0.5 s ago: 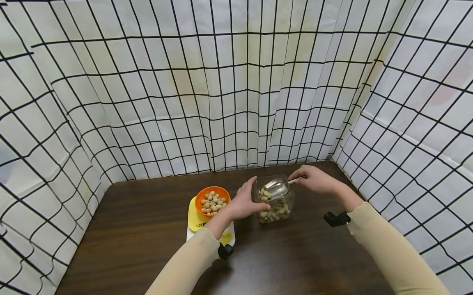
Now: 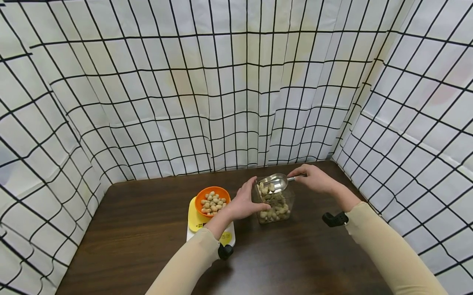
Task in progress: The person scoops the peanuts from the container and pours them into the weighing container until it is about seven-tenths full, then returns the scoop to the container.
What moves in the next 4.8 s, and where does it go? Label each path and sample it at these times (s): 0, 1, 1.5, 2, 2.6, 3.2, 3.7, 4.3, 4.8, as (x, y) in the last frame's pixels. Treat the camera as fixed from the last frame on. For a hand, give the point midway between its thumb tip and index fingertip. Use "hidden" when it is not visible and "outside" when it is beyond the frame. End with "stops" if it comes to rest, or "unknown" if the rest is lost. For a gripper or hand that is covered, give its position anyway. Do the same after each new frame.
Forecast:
metal scoop: (276, 184) (278, 184) (280, 180) (275, 177) (256, 176) (234, 182) (231, 183) (238, 179) (266, 170)
scoopful of peanuts: (266, 189) (267, 189) (269, 185) (264, 181) (245, 180) (223, 188) (216, 195) hidden hidden
left hand: (254, 189) (254, 190) (253, 189) (229, 183) (197, 192) (197, 201) unknown
right hand: (282, 177) (284, 179) (288, 177) (283, 174) (265, 172) (242, 177) (237, 176) (246, 171) (275, 162)

